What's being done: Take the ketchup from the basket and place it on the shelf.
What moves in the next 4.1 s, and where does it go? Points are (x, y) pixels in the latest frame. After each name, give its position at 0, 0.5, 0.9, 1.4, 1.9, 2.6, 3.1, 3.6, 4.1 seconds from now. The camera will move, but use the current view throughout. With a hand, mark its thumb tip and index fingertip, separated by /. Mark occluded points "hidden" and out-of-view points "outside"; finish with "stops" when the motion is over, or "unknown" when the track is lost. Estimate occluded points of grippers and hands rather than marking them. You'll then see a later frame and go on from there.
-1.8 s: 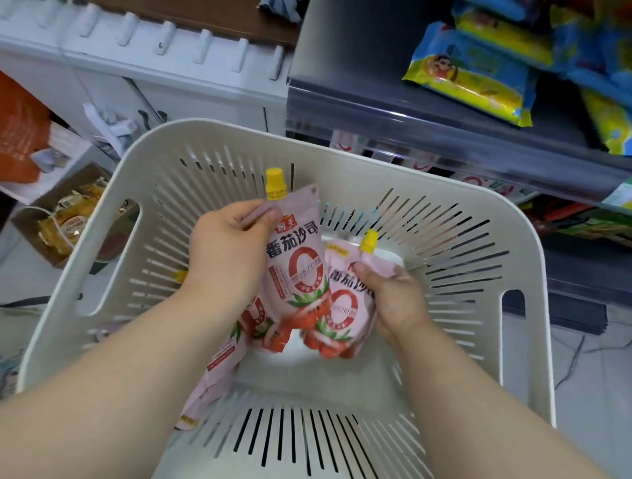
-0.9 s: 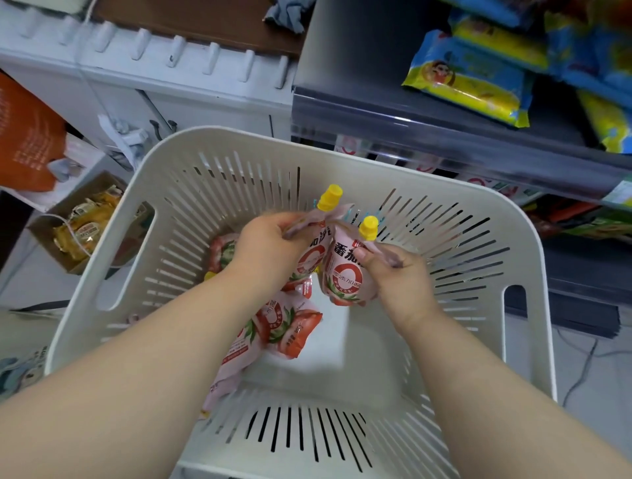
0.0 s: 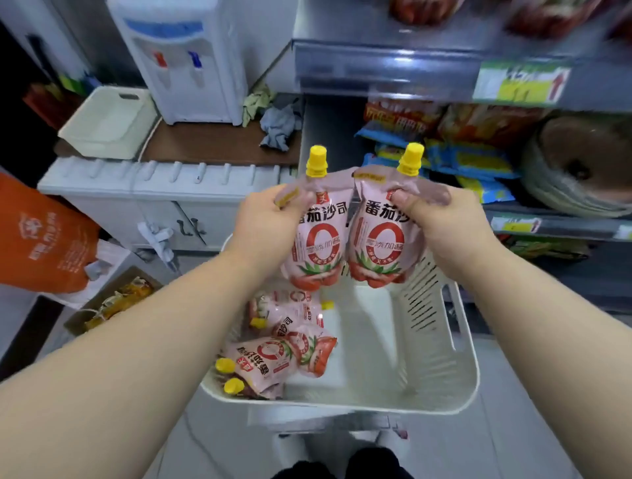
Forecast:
pink ketchup pouch with yellow cap: (318, 229) (496, 43) outside outside outside outside outside outside outside
pink ketchup pouch with yellow cap: (387, 227) outside hidden hidden hidden outside outside outside outside
left hand: (314, 188)/(319, 206) outside outside outside outside outside outside outside outside
right hand: (392, 193)/(389, 191) outside unknown

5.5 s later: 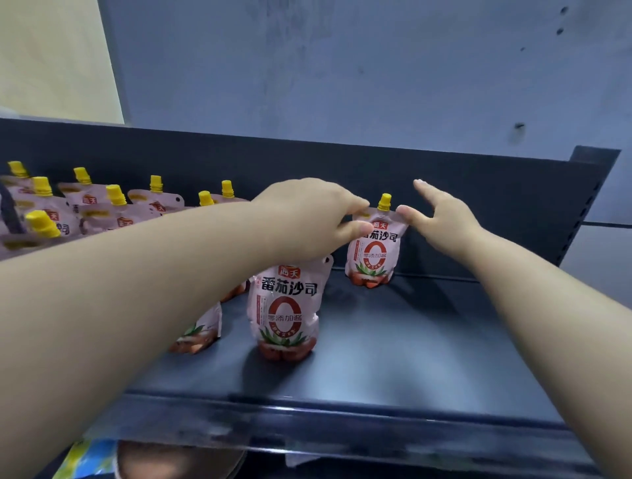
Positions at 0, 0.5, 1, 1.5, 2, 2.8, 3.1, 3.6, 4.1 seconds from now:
left hand: (374, 220)/(363, 210) (253, 261)/(281, 190) outside outside outside outside outside outside outside
right hand: (398, 206)/(415, 176) (275, 201)/(301, 150) outside outside outside outside outside outside outside

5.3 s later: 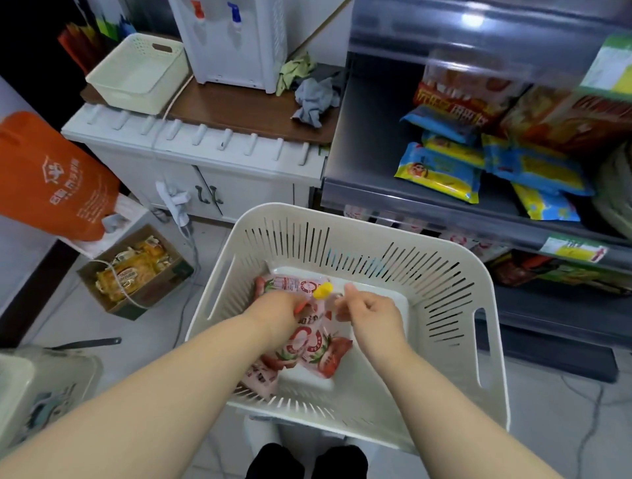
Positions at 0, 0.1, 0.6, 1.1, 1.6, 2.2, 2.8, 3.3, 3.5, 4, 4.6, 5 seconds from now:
pink ketchup pouch with yellow cap: (294, 331) (284, 318) (284, 294) (292, 302) (294, 310) (296, 311) (289, 316) (306, 318) (307, 323) (311, 321) (311, 311) (311, 314)
pink ketchup pouch with yellow cap: (321, 346) (321, 346) (314, 346) (343, 312) (353, 299) (356, 306) (355, 302) (361, 309) (356, 311) (361, 307) stops
left hand: (292, 312)/(311, 304) (277, 292)/(291, 281) (281, 263)/(288, 270) (293, 276)/(297, 283) (295, 284)/(306, 284) (299, 286)/(306, 294) (292, 287)/(298, 280) (293, 299)/(312, 289) (325, 307)/(319, 309) (319, 306)/(326, 294) (313, 291)/(317, 282) (315, 296)/(320, 286)
right hand: (345, 285)/(331, 311) (349, 302)/(341, 316) (292, 321)/(303, 313) (348, 289)/(354, 282) (355, 277)/(370, 288) (357, 285)/(354, 292) (357, 267)/(354, 273) (370, 303)/(369, 307) (353, 302)/(352, 297) (366, 298)/(371, 302) (362, 292)/(359, 293) (355, 298)/(354, 298)

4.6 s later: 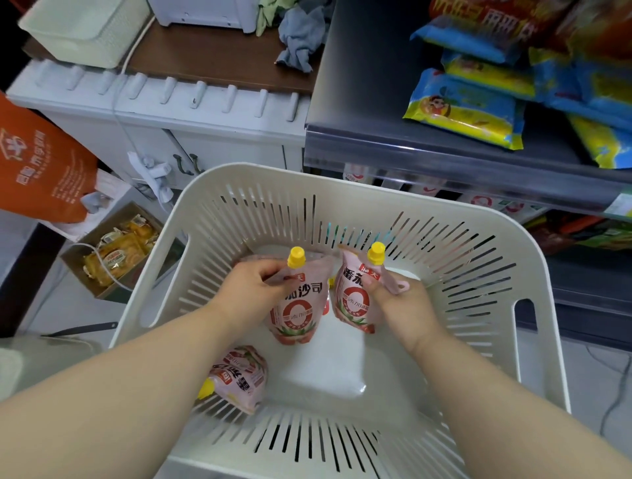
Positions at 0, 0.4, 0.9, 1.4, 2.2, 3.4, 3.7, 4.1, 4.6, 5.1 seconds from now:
pink ketchup pouch with yellow cap: (298, 301) (301, 304) (303, 275) (464, 196) hidden hidden hidden hidden hidden hidden
pink ketchup pouch with yellow cap: (359, 291) (357, 294) (380, 268) outside hidden hidden hidden hidden hidden hidden
left hand: (299, 278)/(303, 265) (303, 283)/(309, 269) (306, 241)/(314, 225) (562, 4)/(559, 40) unknown
right hand: (363, 275)/(359, 277) (354, 283)/(352, 285) (381, 233)/(381, 235) outside unknown

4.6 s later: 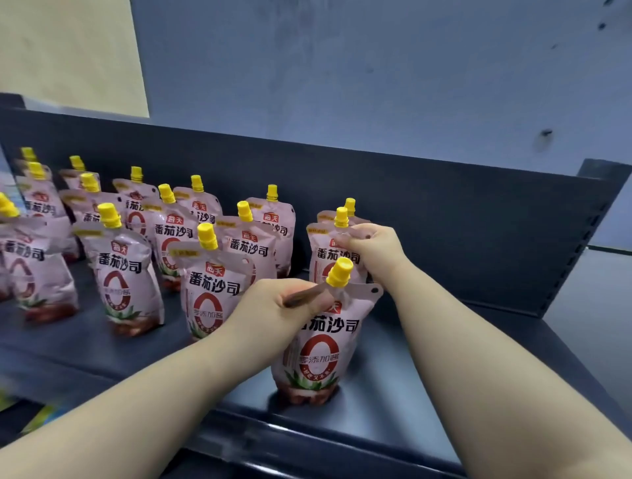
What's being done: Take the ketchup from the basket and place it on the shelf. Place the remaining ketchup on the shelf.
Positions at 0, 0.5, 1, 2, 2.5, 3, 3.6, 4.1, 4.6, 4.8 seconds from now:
pink ketchup pouch with yellow cap: (321, 341) (322, 330) (320, 322) (314, 314) (314, 314) hidden hidden hidden hidden hidden
pink ketchup pouch with yellow cap: (334, 252) (335, 245) (345, 244) (337, 241) (337, 241) hidden hidden hidden hidden hidden
left hand: (338, 294)/(346, 303) (334, 282)/(331, 278) (326, 278)/(334, 269) (299, 261)/(305, 212) (3, 305)/(37, 226) outside outside outside outside outside
right hand: (333, 238)/(336, 237) (332, 243)/(334, 242) (339, 246)/(339, 240) (402, 199)/(396, 179) outside/(12, 190) outside outside outside outside outside

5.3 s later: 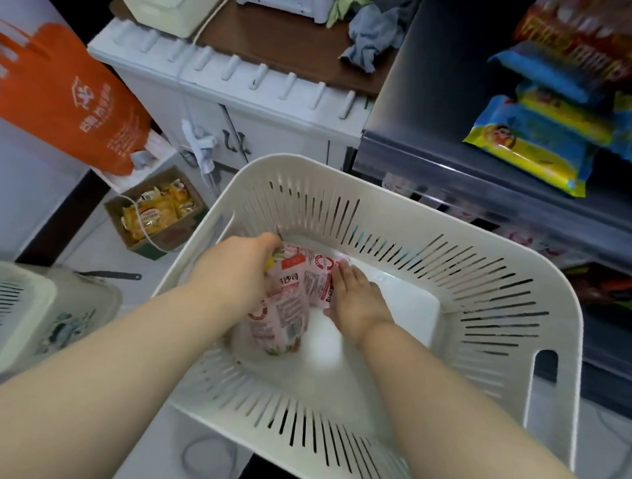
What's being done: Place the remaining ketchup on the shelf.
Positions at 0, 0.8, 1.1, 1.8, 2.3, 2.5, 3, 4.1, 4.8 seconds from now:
pink ketchup pouch with yellow cap: (279, 311) (301, 289) (292, 292) (323, 268) (324, 257) (322, 256) (322, 258) hidden hidden
pink ketchup pouch with yellow cap: (311, 275) (366, 298) (397, 312) (371, 268) (375, 265) (372, 264) (371, 267) hidden hidden
left hand: (273, 273)/(283, 237) (314, 286)/(304, 272) (290, 313)/(311, 263) (325, 248)/(302, 247) (315, 246)/(318, 237) (319, 257)/(319, 238) (321, 260)/(325, 246) unknown
right hand: (327, 306)/(337, 262) (407, 299)/(396, 303) (422, 303)/(405, 297) (388, 267)/(387, 262) (397, 258)/(387, 256) (384, 264)/(381, 265) (380, 267)/(378, 264) unknown

